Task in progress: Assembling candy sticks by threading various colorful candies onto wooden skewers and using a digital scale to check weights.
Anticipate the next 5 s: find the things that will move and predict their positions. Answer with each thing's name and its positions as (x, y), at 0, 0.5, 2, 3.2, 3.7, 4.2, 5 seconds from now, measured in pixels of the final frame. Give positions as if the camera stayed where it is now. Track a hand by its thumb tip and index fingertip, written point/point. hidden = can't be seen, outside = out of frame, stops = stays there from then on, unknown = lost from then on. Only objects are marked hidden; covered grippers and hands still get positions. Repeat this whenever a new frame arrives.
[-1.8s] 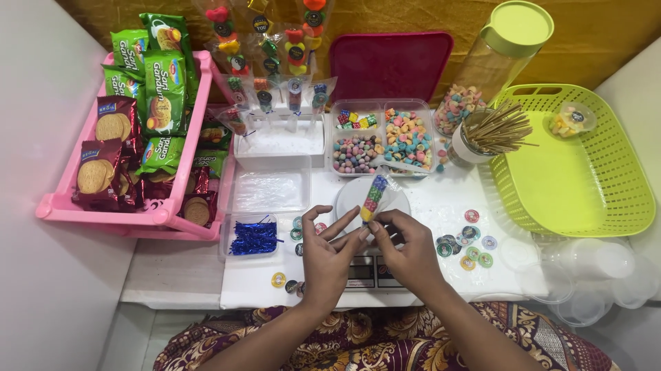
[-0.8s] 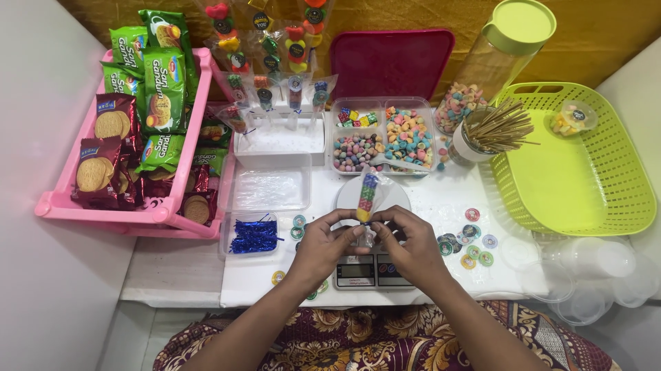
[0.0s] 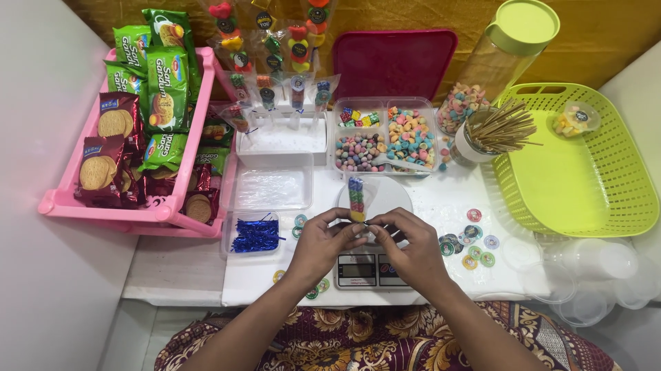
wrapped multicolored candy stick: (356, 203) (354, 203) (367, 199) (365, 197) (365, 201) (359, 196) (373, 205)

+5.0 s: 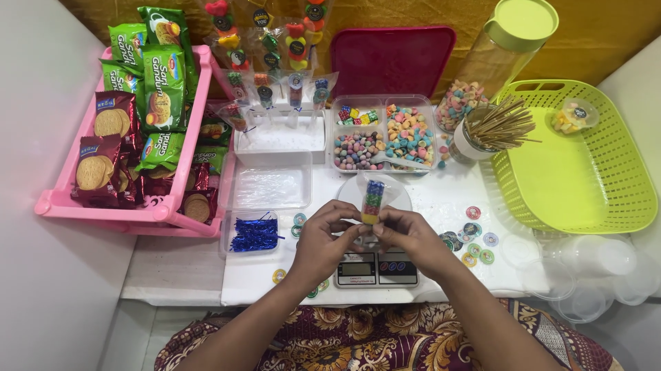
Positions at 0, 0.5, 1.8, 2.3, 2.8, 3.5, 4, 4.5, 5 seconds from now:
wrapped multicolored candy stick: (372, 204) (365, 198) (352, 189) (346, 178) (372, 197) (370, 203) stops
left hand: (366, 226)/(365, 220) (364, 224)/(363, 217) (356, 216)/(355, 207) (340, 207)/(339, 195) (349, 223)/(337, 195) (352, 213)/(349, 191) (274, 184)/(263, 177) (281, 189)/(274, 181) (289, 192)/(283, 182)
right hand: (374, 229)/(370, 233) (398, 265)/(403, 266) (394, 264)/(399, 268) (410, 248)/(416, 255) (410, 249)/(418, 256) (408, 250)/(417, 258) (405, 258)/(416, 264) (399, 264)/(408, 268) (396, 262)/(399, 267)

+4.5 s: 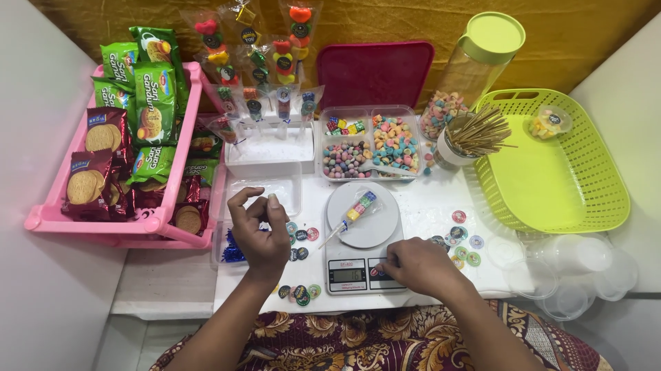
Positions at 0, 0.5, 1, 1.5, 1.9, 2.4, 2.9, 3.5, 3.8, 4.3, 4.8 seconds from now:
wrapped multicolored candy stick: (357, 209) (357, 209) (357, 209) (357, 209) (357, 209) (359, 207) (374, 211) (374, 215) stops
round red sticker: (459, 216) (459, 216) (459, 216) (459, 216) (459, 214) (402, 208) (384, 209) (374, 218) stops
left hand: (269, 198)/(262, 190) (277, 200)/(271, 191) (288, 200)/(282, 190) (297, 204)/(291, 192) (315, 209)/(313, 198) (359, 219)/(348, 208) (375, 230)/(359, 193) (379, 230)/(373, 208) stops
right hand: (388, 268)/(397, 272) (385, 266)/(388, 271) (388, 259)/(386, 262) (460, 220)/(460, 210) (466, 221)/(462, 214) (406, 210)/(404, 203) (392, 207)/(387, 205) (381, 212)/(378, 205) (382, 212)/(378, 202) (380, 213)/(375, 203) (379, 213)/(378, 195)

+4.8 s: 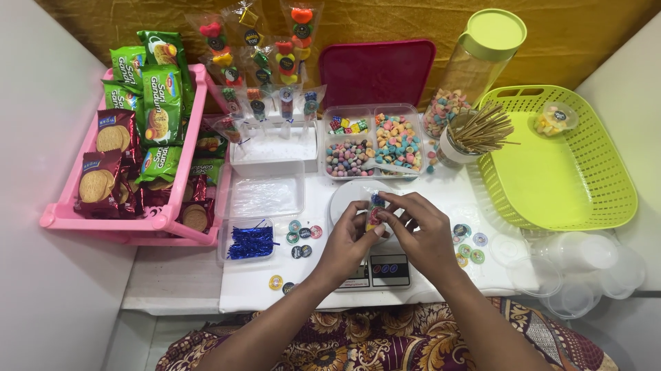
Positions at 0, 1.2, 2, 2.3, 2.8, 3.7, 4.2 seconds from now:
left hand: (381, 229)/(376, 208) (366, 211)/(379, 210) (371, 215)/(382, 221) stops
right hand: (380, 211)/(379, 193) (383, 214)/(380, 211) (390, 208)/(380, 204) (391, 208)/(378, 206) (391, 208)/(379, 206) (393, 209)/(383, 206) (395, 208)/(385, 206)

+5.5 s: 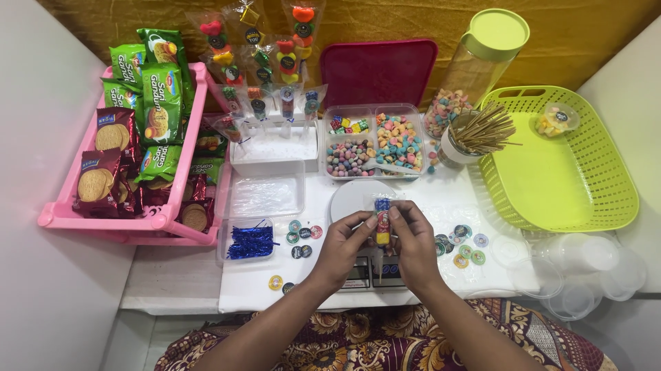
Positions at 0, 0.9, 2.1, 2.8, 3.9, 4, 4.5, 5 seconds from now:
left hand: (374, 220)/(384, 219) (377, 221)/(379, 216) (370, 217)/(366, 209) (376, 218)/(377, 213) (375, 217)/(378, 218) stops

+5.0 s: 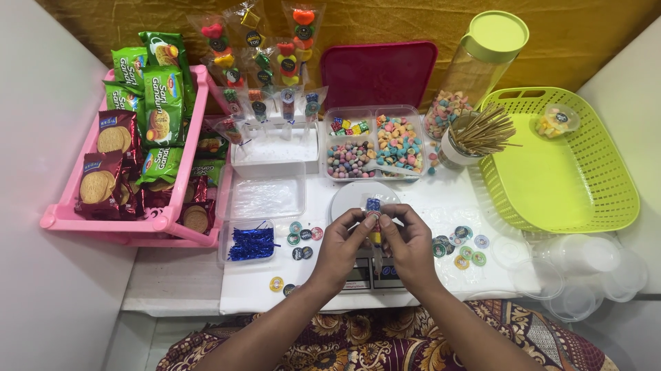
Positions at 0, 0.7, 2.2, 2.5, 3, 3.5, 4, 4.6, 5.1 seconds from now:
wrapped multicolored candy stick: (375, 222) (380, 225) (376, 224) (377, 223) (376, 224) (376, 223) (375, 223) (375, 224) (359, 210)
round red sticker: (376, 222) hidden (377, 222) (379, 223) (378, 224) (379, 220) (379, 221) (377, 223) (360, 205)
left hand: (372, 218)/(378, 220) (380, 224)/(383, 223) (374, 220)/(379, 220) (375, 220)/(380, 220) (374, 220)/(381, 220) (374, 219)/(381, 218) (373, 220)/(380, 219) (372, 220)/(378, 219) (360, 207)/(362, 205)
right hand: (386, 218)/(379, 214) (390, 217)/(384, 219) (387, 221)/(381, 212) (388, 219)/(382, 213) (388, 220)/(382, 212) (389, 220)/(382, 212) (389, 220)/(383, 211) (386, 219)/(385, 216) (368, 232)/(365, 211)

